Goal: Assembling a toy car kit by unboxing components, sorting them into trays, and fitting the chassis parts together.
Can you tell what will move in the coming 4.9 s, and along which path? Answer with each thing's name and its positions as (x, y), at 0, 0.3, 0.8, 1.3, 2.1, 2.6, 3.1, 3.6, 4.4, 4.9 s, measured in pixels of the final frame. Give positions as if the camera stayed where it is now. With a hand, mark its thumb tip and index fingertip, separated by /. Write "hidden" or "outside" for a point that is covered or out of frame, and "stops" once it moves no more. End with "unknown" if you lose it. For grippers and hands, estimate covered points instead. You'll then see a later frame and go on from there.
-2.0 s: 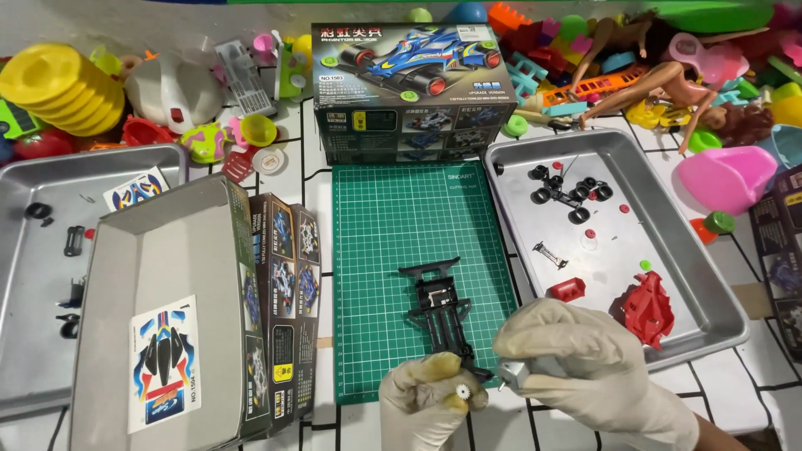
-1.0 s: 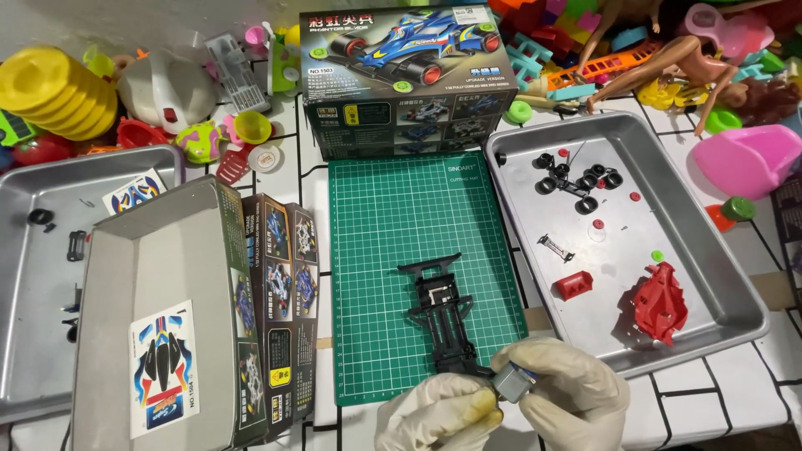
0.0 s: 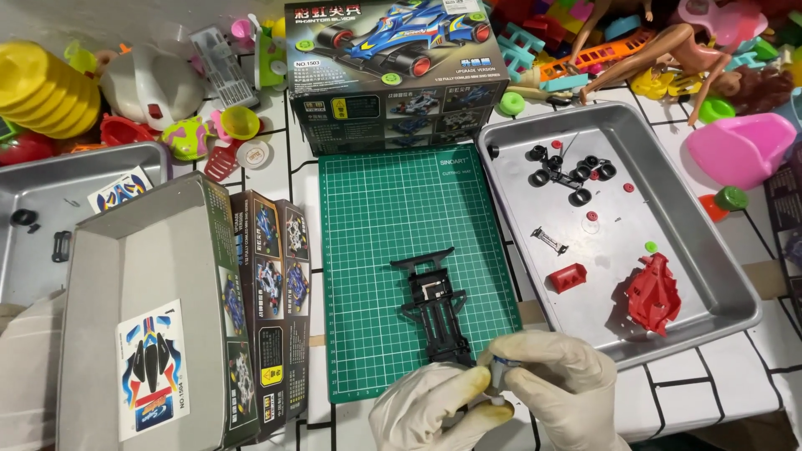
small silver motor with blue end: (501, 372) (500, 375) (500, 392) hidden hidden (486, 409) (483, 376) (479, 383) hidden hidden
small white gear: (497, 401) (500, 408) (499, 411) (487, 413) (483, 416) (484, 420) hidden hidden hidden hidden
left hand: (503, 396)/(486, 377) (515, 404)/(497, 368) (487, 380)/(475, 400) (471, 389)/(470, 401) (464, 388)/(461, 392) (469, 399)/(463, 408) (466, 391)/(458, 344) (467, 385)/(445, 345) (462, 395)/(432, 328) (472, 375)/(396, 302)
right hand: (508, 373)/(505, 349) (507, 376)/(501, 352) (494, 384)/(497, 366) (483, 384)/(483, 369) (484, 388)/(484, 376) (488, 396)/(482, 379) (481, 382)/(491, 351) (480, 397)/(481, 379) (482, 369)/(482, 385) (435, 290)/(428, 287)

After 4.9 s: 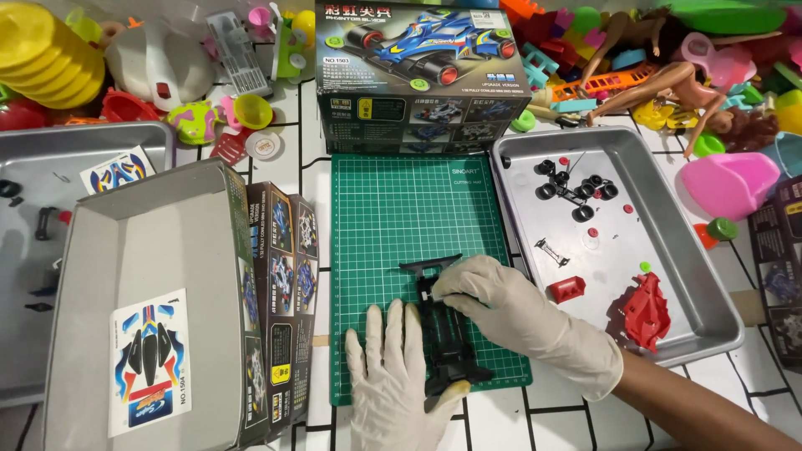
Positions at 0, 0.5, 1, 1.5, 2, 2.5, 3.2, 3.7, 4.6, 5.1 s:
black and silver chassis clip: (551, 252) (551, 252) (551, 252) (551, 252) (564, 240) (557, 238) stops
black toy wheel: (583, 214) (583, 214) (583, 214) (583, 214) (583, 214) (583, 214) (594, 182) (596, 181) (484, 343) (490, 356)
left hand: (474, 385)/(407, 307) (472, 387)/(407, 306) (468, 387)/(408, 308) (410, 358)/(417, 305) (478, 391)/(416, 304) (457, 369)/(415, 307) (471, 391)/(413, 307) (470, 392)/(416, 307) (482, 374)/(464, 341) (463, 394)/(467, 371)
right hand: (446, 298)/(440, 295) (454, 299)/(443, 289) (464, 317)/(439, 283) (580, 246)/(565, 236) (586, 250)/(576, 254) (606, 222)/(597, 197) (611, 183)/(600, 169) (607, 182)/(590, 175) (491, 346)/(485, 339) (490, 369)/(495, 358)

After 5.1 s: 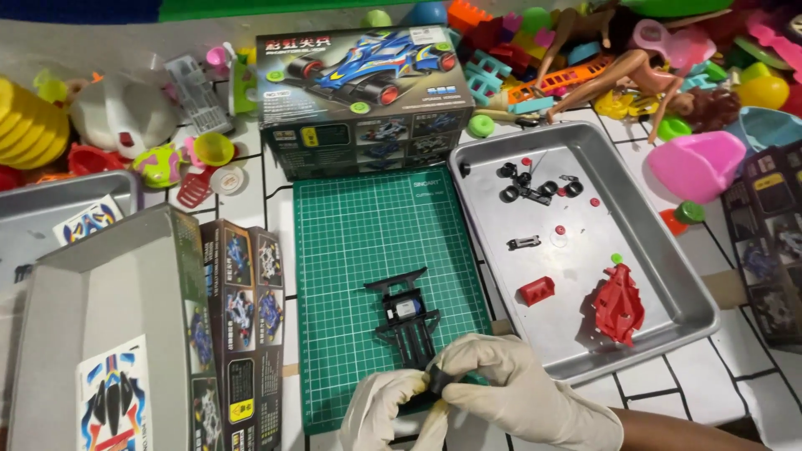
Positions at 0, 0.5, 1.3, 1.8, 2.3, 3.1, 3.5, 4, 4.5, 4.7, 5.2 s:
black toy wheel: (439, 377) (567, 240) (584, 248) stops
small thin metal piece: hidden hidden (587, 144) (524, 236) (430, 372) (440, 379) (431, 371) (433, 372) (422, 375) stops
left hand: (432, 412)/(436, 389) (429, 397)/(397, 353) (440, 399)/(378, 333) (433, 383)/(409, 348) (428, 372)/(420, 367) (432, 382)/(429, 373) (425, 378)/(424, 373) (417, 372)/(421, 370) (414, 390)/(416, 392) (431, 387)/(414, 352) (412, 376)/(414, 373)
right hand: (447, 387)/(451, 376) (563, 261)/(559, 226) (576, 157)/(571, 151) (454, 340)/(452, 339) (443, 370)/(451, 366) (445, 384)/(442, 377) (441, 376)/(438, 378) (440, 382)/(445, 390) (435, 381)/(429, 368) (438, 375)/(435, 360) (436, 373)/(436, 359)

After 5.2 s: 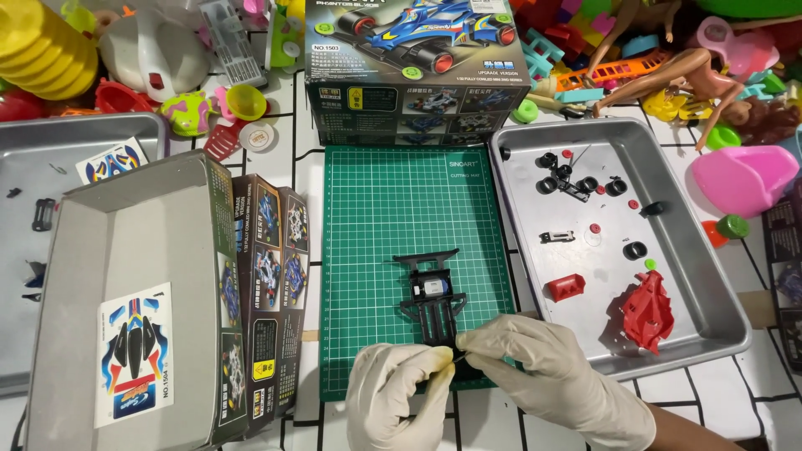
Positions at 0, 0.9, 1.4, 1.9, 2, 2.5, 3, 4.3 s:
left hand: (445, 358)/(449, 356) (437, 355)/(437, 340) (438, 359)/(439, 345) (437, 354)/(436, 338) (439, 354)/(437, 336) (437, 354)/(436, 338) (435, 353)/(436, 342) (433, 351)/(433, 347)
right hand: (465, 358)/(470, 344) (475, 366)/(460, 336) (488, 366)/(458, 339) (492, 366)/(454, 342) (491, 366)/(455, 343) (495, 363)/(456, 336) (473, 360)/(453, 330) (457, 344)/(447, 346)

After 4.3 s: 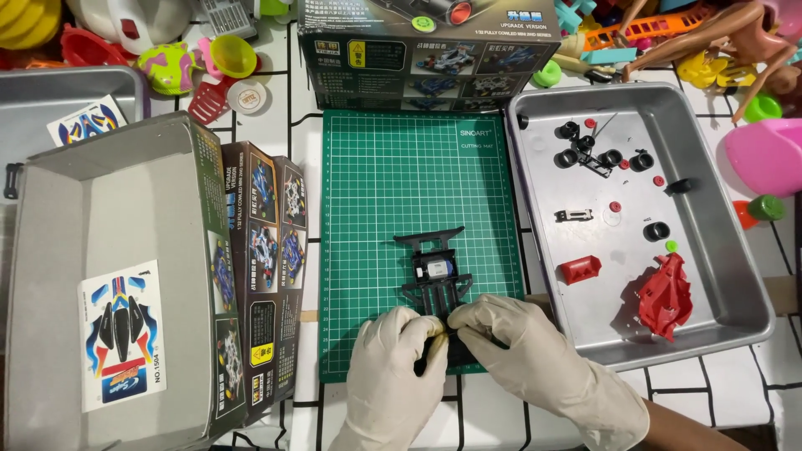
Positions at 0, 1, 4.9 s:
left hand: (437, 335)/(437, 331) (446, 341)/(438, 332) (92, 278)/(78, 280)
right hand: (463, 328)/(452, 330) (478, 332)/(462, 315) unknown

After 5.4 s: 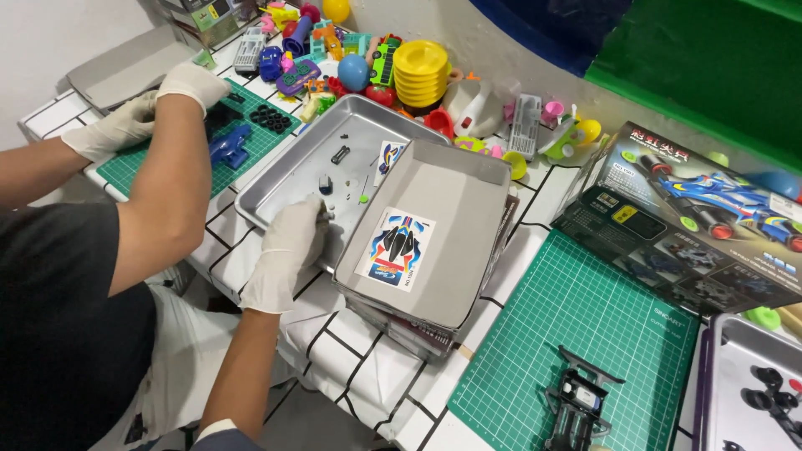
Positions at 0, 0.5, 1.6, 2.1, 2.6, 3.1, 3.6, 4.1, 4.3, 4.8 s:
white and blue AA battery: hidden (370, 348) outside (600, 440) (589, 428) (588, 424) stops
white and blue AA battery: hidden (354, 354) outside outside outside outside stops
left hand: (324, 219)/(322, 210) (388, 356)/(375, 323) outside outside outside outside outside outside stops

